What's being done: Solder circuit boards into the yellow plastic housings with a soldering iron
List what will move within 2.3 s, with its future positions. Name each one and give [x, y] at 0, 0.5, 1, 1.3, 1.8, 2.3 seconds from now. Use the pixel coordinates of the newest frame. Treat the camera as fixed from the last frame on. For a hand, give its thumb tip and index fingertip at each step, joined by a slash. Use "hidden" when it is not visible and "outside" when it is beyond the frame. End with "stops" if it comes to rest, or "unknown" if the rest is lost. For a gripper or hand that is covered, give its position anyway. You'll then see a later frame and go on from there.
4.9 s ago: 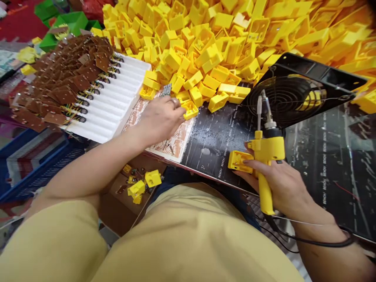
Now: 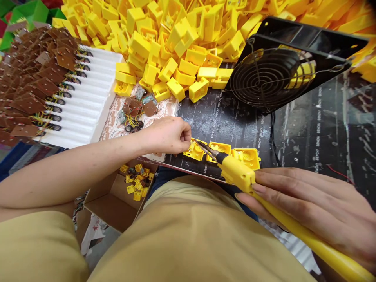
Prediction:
yellow soldering iron: [238, 173] [252, 157] [267, 140] [259, 138] [261, 132] [253, 131]
yellow plastic housing: [247, 158] [247, 158] [237, 162] [237, 163] [225, 157] [228, 155]
left hand: [183, 145]/[185, 146] [185, 144]/[185, 146] [179, 133]/[182, 128] [115, 113]/[120, 112] [85, 43]/[94, 49] [112, 90]/[110, 94]

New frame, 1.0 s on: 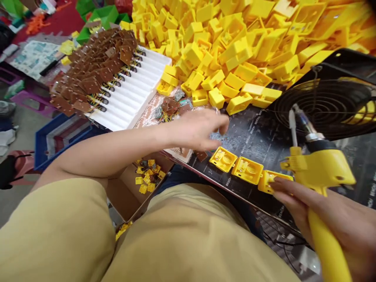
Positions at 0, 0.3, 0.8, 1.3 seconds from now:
yellow soldering iron: [317, 168] [306, 164] [315, 158] [301, 155]
yellow plastic housing: [273, 183] [270, 184] [261, 174] [263, 173]
left hand: [213, 138]/[216, 135] [158, 106]/[161, 106] [163, 44]/[165, 50] [164, 86]/[159, 89]
right hand: [278, 193]/[279, 177] [253, 188]/[261, 173] [253, 171]/[267, 157] [253, 177]/[260, 161]

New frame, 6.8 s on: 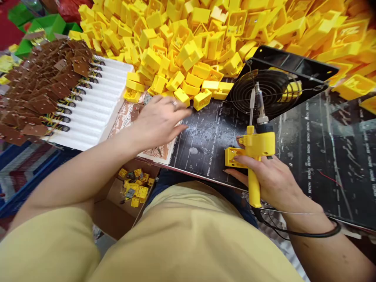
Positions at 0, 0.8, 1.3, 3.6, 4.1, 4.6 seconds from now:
yellow soldering iron: [258, 145] [245, 144] [225, 135] hidden [248, 163] [236, 167]
yellow plastic housing: [236, 157] [219, 161] [205, 157] [213, 155] stops
yellow plastic housing: [202, 99] [191, 148] [196, 150] stops
left hand: [183, 128]/[184, 117] [180, 159]/[201, 147] [146, 118]/[144, 114] [182, 148]/[183, 150] [184, 139]/[186, 141] [189, 140]/[187, 142]
right hand: [231, 166]/[234, 160] [220, 170]/[222, 157] [198, 165]/[202, 150] unknown

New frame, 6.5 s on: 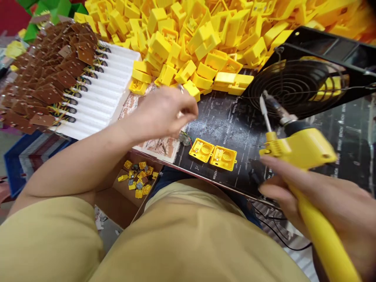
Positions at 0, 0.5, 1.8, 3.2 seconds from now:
yellow soldering iron: [301, 150] [255, 139] [246, 125] [299, 136]
yellow plastic housing: [224, 158] [221, 158] [211, 151] [228, 157]
small wired circuit board: [185, 139] [186, 139] [209, 145] [227, 146]
left hand: [189, 119]/[191, 119] [158, 121]/[165, 123] [187, 119]/[183, 122] [233, 133]/[226, 137]
right hand: [263, 182]/[257, 164] [221, 169]/[225, 154] [195, 156]/[206, 140] [212, 153]/[234, 139]

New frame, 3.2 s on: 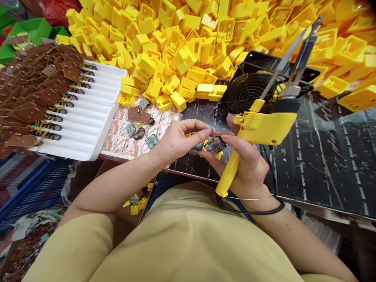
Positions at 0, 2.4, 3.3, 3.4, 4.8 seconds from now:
yellow soldering iron: [266, 128] [265, 182] [261, 174] [257, 174] hidden
yellow plastic housing: [219, 151] [211, 152] stops
yellow plastic housing: [203, 145] hidden hidden hidden [191, 140]
left hand: [219, 132]/[214, 136] [199, 149]/[194, 152] [204, 142]/[200, 144] [204, 142]/[200, 144] [197, 160]/[209, 140]
right hand: [204, 153]/[221, 136] [263, 202]/[275, 201] [264, 192]/[270, 194] [265, 191]/[271, 194] unknown

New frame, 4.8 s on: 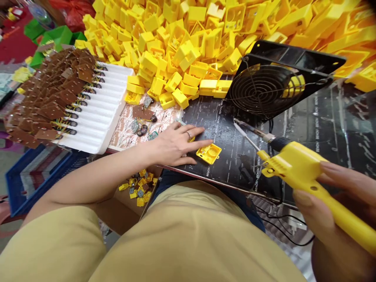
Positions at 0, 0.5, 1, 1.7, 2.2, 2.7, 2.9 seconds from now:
yellow soldering iron: hidden hidden [294, 145] [238, 143] [227, 143] [235, 137] [238, 134]
yellow plastic housing: [180, 99] [180, 99] [194, 117] [213, 154] [211, 160] [209, 157] [209, 155]
yellow plastic housing: [167, 100] [167, 100] [176, 116] [190, 138] [190, 145] [192, 151] [192, 151]
yellow plastic housing: [189, 89] [189, 89] [192, 96] [195, 110] stops

